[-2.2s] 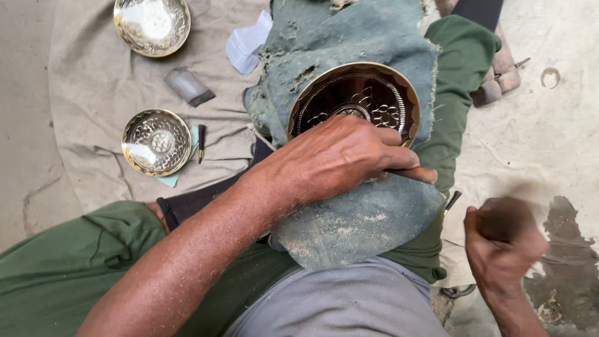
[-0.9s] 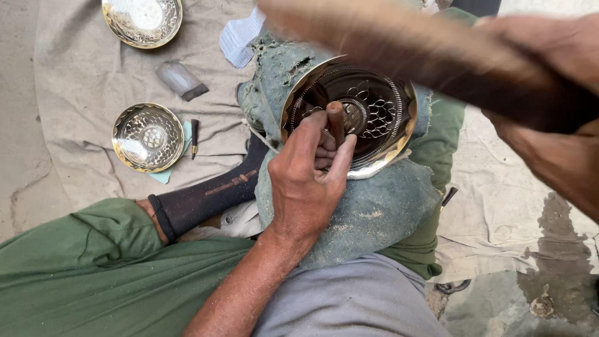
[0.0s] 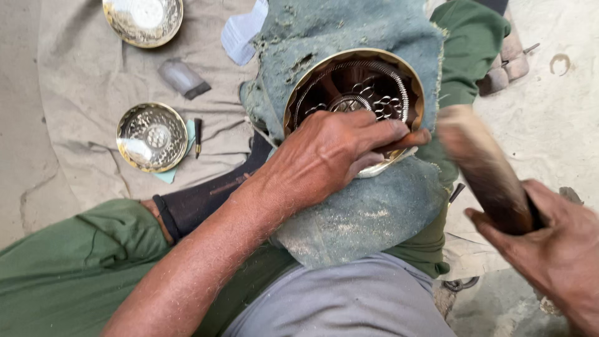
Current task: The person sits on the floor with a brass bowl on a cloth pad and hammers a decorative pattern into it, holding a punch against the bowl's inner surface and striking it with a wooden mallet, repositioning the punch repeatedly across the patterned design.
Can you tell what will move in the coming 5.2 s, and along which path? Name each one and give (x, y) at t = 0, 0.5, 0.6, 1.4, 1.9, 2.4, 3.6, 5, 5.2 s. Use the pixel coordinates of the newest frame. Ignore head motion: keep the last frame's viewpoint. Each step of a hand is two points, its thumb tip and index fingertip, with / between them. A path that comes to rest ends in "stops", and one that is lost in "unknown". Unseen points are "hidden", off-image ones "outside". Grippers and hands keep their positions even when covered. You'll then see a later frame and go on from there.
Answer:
rusty metal punch: (404, 141) (404, 137) (389, 130) (347, 119) (338, 120) (381, 128) (390, 122) (405, 134) (405, 140)
wooden mallet stick: (487, 171) (529, 222) (526, 227) (475, 76) (489, 56) (564, 124) (531, 152) (509, 156) (493, 164)
left hand: (388, 163)/(413, 131) (385, 154)/(420, 130) (377, 154)/(403, 115) (355, 142)/(343, 110) (352, 142)/(334, 110) (366, 152)/(382, 114) (376, 149)/(390, 102) (384, 150)/(417, 123) (382, 156)/(417, 129)
right hand: (484, 218)/(499, 215) (455, 231)/(469, 223) (483, 228)/(506, 214) (508, 132)/(504, 87) (505, 132)/(521, 123) (509, 203)/(515, 182) (465, 217)/(483, 173) (489, 200)/(513, 172) (478, 204)/(499, 178)

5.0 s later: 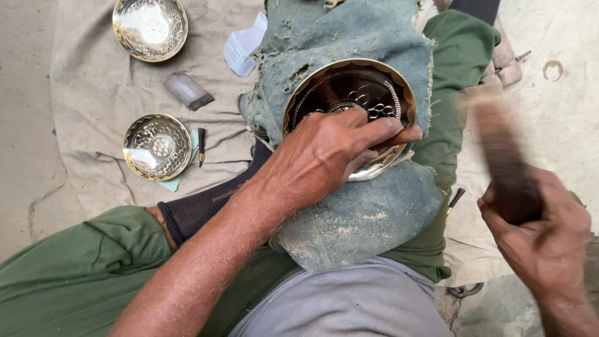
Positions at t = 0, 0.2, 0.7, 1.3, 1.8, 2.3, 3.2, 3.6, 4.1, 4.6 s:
rusty metal punch: (399, 138) (399, 144) (320, 151) (364, 188) (349, 173) (371, 138) (436, 146) (414, 129) (434, 154) (430, 178)
wooden mallet stick: (501, 157) (487, 165) (448, 221) (438, 273) (438, 273) (424, 245) (534, 172) (511, 155) (564, 221) (495, 231)
left hand: (379, 153)/(410, 127) (378, 159)/(411, 132) (319, 174)/(324, 137) (339, 209)/(348, 175) (330, 190)/(336, 161) (379, 165)/(377, 121) (404, 146)/(448, 127) (404, 154)/(427, 113) (412, 147)/(442, 140) (431, 184)/(411, 175)
right hand: (486, 202)/(508, 173) (476, 206)/(495, 180) (438, 240)/(455, 214) (411, 83)/(413, 86) (400, 133)/(410, 102) (413, 235)/(427, 183) (594, 192)/(564, 193) (519, 205)/(540, 177) (489, 224)/(512, 223) (455, 238)/(476, 238)

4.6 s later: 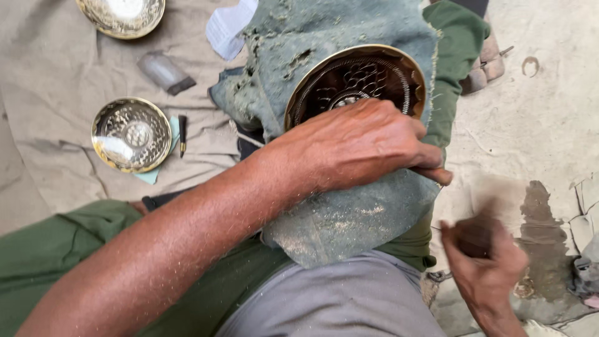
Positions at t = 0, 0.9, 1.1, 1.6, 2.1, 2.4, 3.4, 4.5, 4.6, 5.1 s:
rusty metal punch: (431, 172) (435, 148) (413, 124) (392, 114) (419, 142) (419, 164) (417, 141) (324, 124) (323, 134) (352, 112)
wooden mallet stick: (484, 223) (534, 204) (527, 134) (529, 80) (542, 214) (450, 205) (502, 185) (463, 100) (455, 117) (593, 76)
left hand: (433, 178)/(411, 168) (406, 142)/(441, 135) (393, 138)/(421, 113) (385, 139)/(388, 103) (402, 153)/(428, 128) (400, 150)/(423, 149) (389, 138)/(424, 131) (349, 137)/(329, 134) (349, 137)/(330, 138) (368, 132)/(358, 99)
right hand: (443, 228)/(463, 229) (469, 208)/(476, 213) (541, 162)/(535, 169) (532, 136)/(520, 133) (473, 214)/(488, 219) (429, 238)/(448, 233) (450, 214)/(481, 194) (491, 103)/(504, 47) (479, 98)/(487, 44) (494, 130)/(521, 98)

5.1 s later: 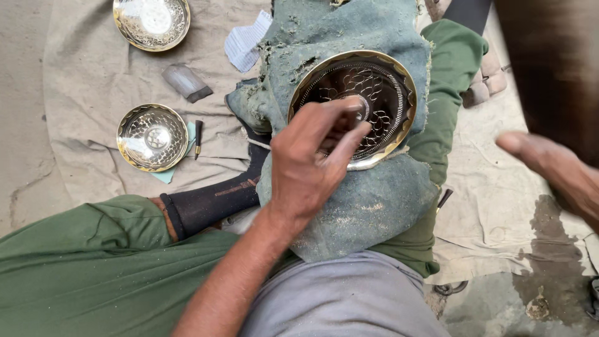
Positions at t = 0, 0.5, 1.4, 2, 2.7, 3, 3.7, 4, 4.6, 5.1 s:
rusty metal punch: (351, 112) (414, 144) (415, 152) (413, 170) (406, 130) (371, 119) (383, 115) (406, 130) (398, 126) (341, 116)
wooden mallet stick: (552, 70) (473, 202) (518, 240) (456, 215) (531, 199) (475, 133) (541, 183) (493, 176) (458, 162) (444, 83)
left hand: (367, 131)/(356, 100) (402, 147)/(416, 130) (426, 159)/(408, 148) (418, 178)/(398, 160) (383, 129)/(409, 117) (369, 135)/(372, 104) (375, 134)/(390, 100) (382, 128)/(419, 114) (371, 124)/(398, 112) (349, 127)/(334, 105)
right hand: (485, 131)/(508, 101) (432, 236)/(452, 217) (465, 221)/(492, 213) (430, 214)/(452, 214) (472, 210)/(493, 190) (503, 162)/(518, 165) (494, 167)/(528, 136) (439, 221)/(458, 196) (464, 214)/(489, 180) (471, 129)/(469, 60)

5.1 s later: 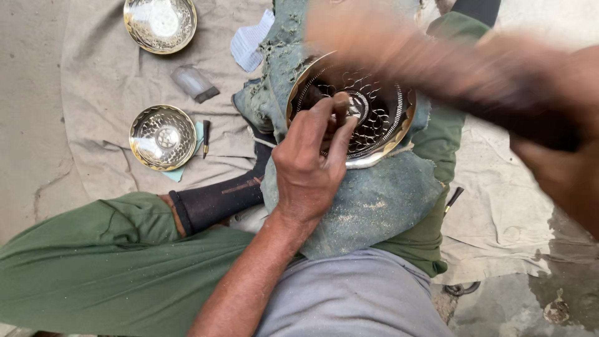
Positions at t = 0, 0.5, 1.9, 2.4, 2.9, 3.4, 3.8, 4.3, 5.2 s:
rusty metal punch: (341, 111) (319, 139) (386, 163) (375, 157) (348, 121) (403, 89) (400, 96) (431, 108) (434, 115)
wooden mallet stick: (445, 75) (380, 111) (395, 85) (390, 65) (495, 141) (509, 157) (571, 134) outside outside
left hand: (350, 122)/(333, 101) (338, 132)/(317, 121) (354, 186)/(364, 153) (338, 180)/(354, 151) (363, 146)/(358, 117) (399, 120)/(411, 70) (393, 125)/(406, 76) (415, 135)/(438, 91) (411, 138)/(430, 101)
right hand: (474, 122)/(470, 50) (473, 113)/(435, 42) (396, 138)/(418, 117) (400, 108)/(419, 85) (440, 167)/(455, 152) (455, 209)/(468, 186) (493, 195)/(508, 181) outside/(580, 186) (575, 169)/(565, 170)

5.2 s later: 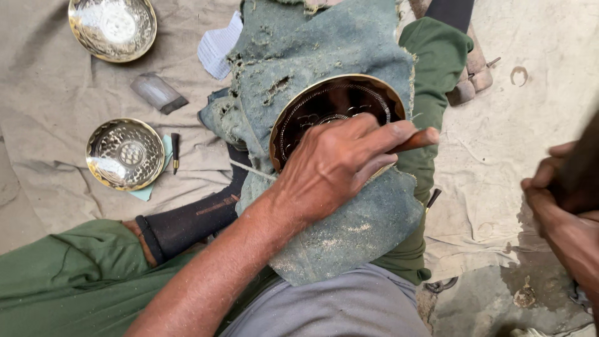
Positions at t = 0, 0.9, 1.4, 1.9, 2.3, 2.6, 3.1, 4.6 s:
rusty metal punch: (415, 140) (421, 184) (416, 153) (381, 134) (368, 136) (398, 144) (409, 179) (397, 156)
wooden mallet stick: (582, 173) (514, 231) (502, 196) (486, 127) (457, 121) (530, 136) (505, 215) (462, 190)
left hand: (392, 162)/(410, 127) (403, 169)/(422, 174) (391, 162)/(426, 135) (375, 158)/(379, 120) (370, 154)/(358, 122) (383, 168)/(403, 132) (391, 172)/(408, 167) (372, 153)/(403, 143)
right hand: (544, 180)/(534, 180) (468, 212)/(479, 215) (461, 220)/(475, 215) (521, 174)/(522, 156) (518, 151)/(525, 136) (502, 196)/(515, 189) (442, 218)/(457, 219) (462, 234)/(489, 220)

